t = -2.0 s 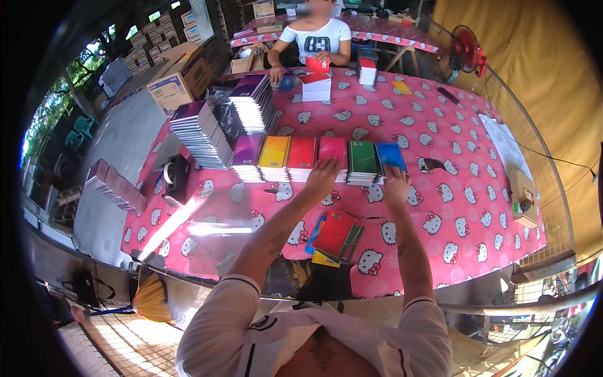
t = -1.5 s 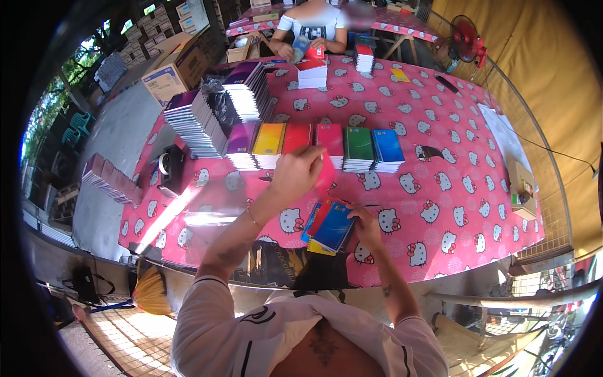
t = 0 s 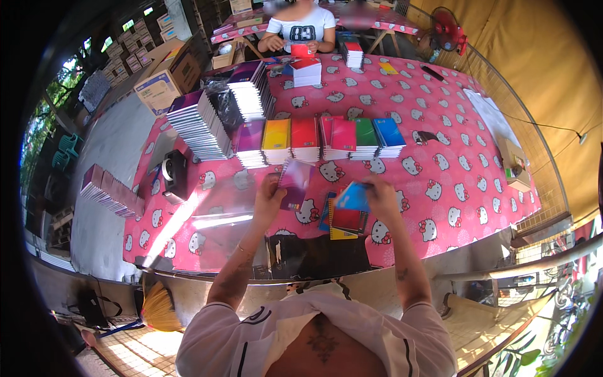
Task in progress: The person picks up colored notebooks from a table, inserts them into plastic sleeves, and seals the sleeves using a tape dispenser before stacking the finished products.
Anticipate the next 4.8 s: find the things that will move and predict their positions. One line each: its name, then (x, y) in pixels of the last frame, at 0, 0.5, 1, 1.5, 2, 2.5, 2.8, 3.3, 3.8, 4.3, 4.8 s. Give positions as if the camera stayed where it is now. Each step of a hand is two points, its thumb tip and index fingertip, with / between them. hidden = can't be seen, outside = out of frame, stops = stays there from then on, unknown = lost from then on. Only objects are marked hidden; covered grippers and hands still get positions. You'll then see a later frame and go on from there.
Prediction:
stack of assorted colored notebooks: (345, 220) (345, 220) (342, 214) (341, 209) (342, 207) (342, 210) (341, 212) (335, 219) stops
blue notebook: (353, 197) (343, 215) (343, 215) hidden hidden hidden hidden hidden hidden hidden hidden
purple notebook: (294, 184) (313, 190) (328, 196) (324, 197) (332, 197) (341, 211) (340, 218) hidden hidden hidden hidden
left hand: (287, 188)/(283, 183) (348, 206)/(354, 203) (325, 193)/(323, 190) (319, 194)/(320, 191) (331, 198)/(324, 182) (328, 206)/(318, 189) (338, 202)/(338, 195) (332, 234)/(321, 199) (329, 234)/(324, 199) (328, 231)/(322, 197) (327, 236)/(321, 205)
right hand: (363, 190)/(360, 180) (385, 208)/(386, 203) (353, 209)/(363, 199) (347, 210)/(354, 199) (344, 207)/(354, 186) (361, 199)/(370, 198) (343, 203)/(362, 198) (333, 235)/(356, 199) (329, 231)/(351, 202) (333, 233)/(353, 218) (331, 231)/(356, 208)

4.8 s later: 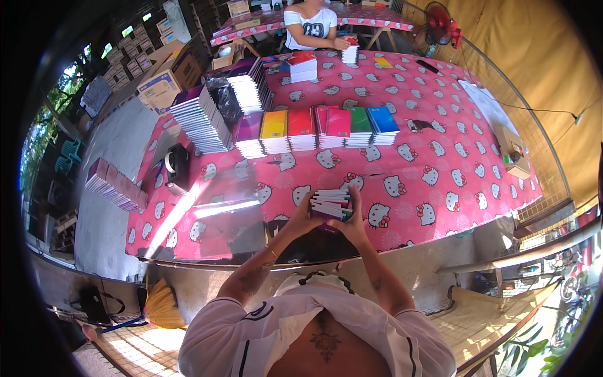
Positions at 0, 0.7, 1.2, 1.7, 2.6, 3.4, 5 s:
stack of assorted colored notebooks: (331, 205) (339, 207) (319, 239) (228, 220) (231, 201) (230, 201) (234, 197)
clear plastic sleeve: (227, 198) (227, 198) (227, 198) (227, 198) (227, 198) (219, 219) (227, 197)
left hand: (324, 220)/(319, 190) (343, 212)/(332, 166) (317, 258)/(314, 225) (217, 222)/(224, 223) (222, 195)/(225, 205) (210, 233)/(210, 229) (226, 191)/(229, 188)
right hand: (329, 215)/(352, 191) (326, 221)/(342, 196) (335, 220)/(318, 221) (247, 208)/(252, 199) (258, 200)/(264, 197) (256, 236)/(256, 230) (224, 223)/(220, 207)

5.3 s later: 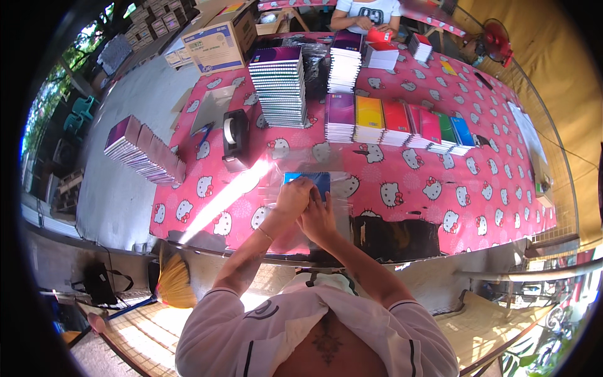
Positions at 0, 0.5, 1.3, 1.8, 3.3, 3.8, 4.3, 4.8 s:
left hand: (310, 191)/(310, 188) (306, 190)/(310, 181) (273, 169)/(277, 173) (307, 187)/(308, 184) (235, 160)/(235, 160) (312, 181)/(307, 183) (321, 204)/(315, 192) (263, 174)/(259, 163)
right hand: (299, 214)/(301, 195) (313, 202)/(315, 182) (312, 204)/(313, 185) (302, 211)/(306, 193) (323, 205)/(324, 188) (319, 205)/(320, 190) (311, 180)/(314, 169) (329, 179)/(325, 165)

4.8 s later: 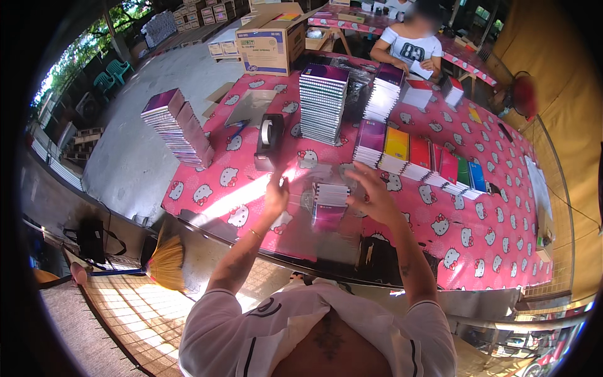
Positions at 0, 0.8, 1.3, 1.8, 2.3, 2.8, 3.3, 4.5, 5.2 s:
stack of assorted colored notebooks: (331, 205) (323, 207) (329, 206) (328, 209) (327, 215) (329, 210) (330, 209) (330, 217) (335, 214)
clear plastic sleeve: (330, 204) (317, 203) (329, 203) (329, 203) (327, 212) (329, 206) (330, 209) (330, 217) (336, 212)
left hand: (289, 178)/(287, 167) (301, 184)/(307, 178) (323, 188)/(331, 185) (329, 186)/(331, 166) (325, 206)/(328, 195) (333, 190)/(329, 173) (264, 151)/(264, 152) (342, 214)/(345, 181) (299, 177)/(299, 167)
right hand: (352, 195)/(350, 182) (317, 202)/(324, 189) (344, 215)/(350, 199) (344, 189)/(344, 177) (335, 209)/(337, 199) (340, 197)/(347, 179) (340, 198)/(345, 185) (318, 238)/(313, 235) (357, 199)/(362, 187)

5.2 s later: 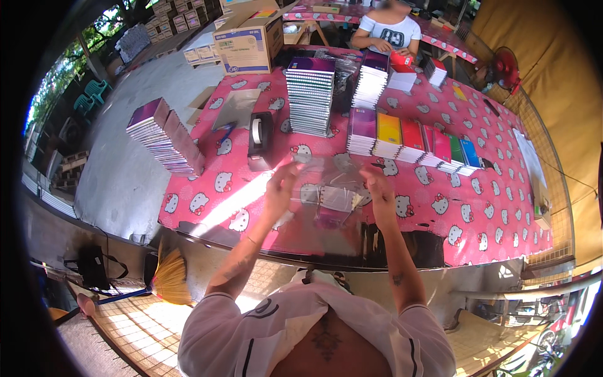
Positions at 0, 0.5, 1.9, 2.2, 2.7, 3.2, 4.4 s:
stack of assorted colored notebooks: (335, 206) (321, 214) (331, 205) (332, 206) (327, 215) (331, 211) (328, 215)
clear plastic sleeve: (335, 205) (321, 212) (331, 201) (332, 204) (327, 213) (331, 208) (328, 213)
left hand: (293, 174)/(291, 164) (242, 165)/(243, 165) (332, 191)/(332, 179) (329, 208)/(334, 179) (326, 205)/(332, 194) (332, 197)/(330, 181) (328, 202)/(330, 193)
right hand: (355, 188)/(358, 175) (309, 204)/(316, 190) (340, 191)/(343, 170) (339, 211)/(348, 176) (337, 208)/(341, 190) (342, 197)/(342, 189) (336, 212)/(338, 199)

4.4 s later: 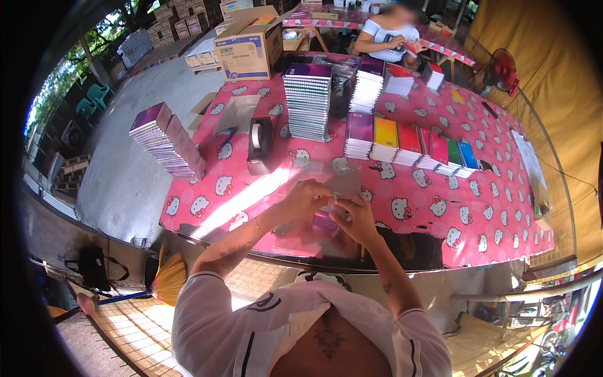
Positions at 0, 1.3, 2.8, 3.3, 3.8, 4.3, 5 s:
stack of assorted colored notebooks: (327, 217) (333, 210) (160, 172) (184, 190) stops
pink notebook: (439, 148) (439, 148) (439, 148) (439, 148) (438, 147) (431, 209) hidden
clear plastic sleeve: (327, 215) (333, 210) (160, 172) (184, 190) stops
blue notebook: (467, 156) (467, 156) (467, 156) (467, 156) (488, 154) (501, 189) (501, 189)
yellow notebook: (385, 132) (385, 132) (385, 132) (385, 132) (385, 132) (390, 132) (442, 211)
red notebook: (409, 137) (409, 137) (409, 137) (409, 137) (409, 137) (433, 137) (492, 209)
left hand: (327, 204)/(329, 196) (249, 171)/(244, 174) (148, 179)/(154, 176) (227, 167)/(211, 167) (431, 168)/(438, 159) (388, 155)/(392, 133) (435, 204)/(442, 191)
right hand: (335, 215)/(337, 202) (337, 204)/(340, 190) (374, 262)/(380, 223) (443, 188)/(452, 180) (460, 185)/(461, 175) (418, 164)/(423, 144) (450, 188)/(449, 175)

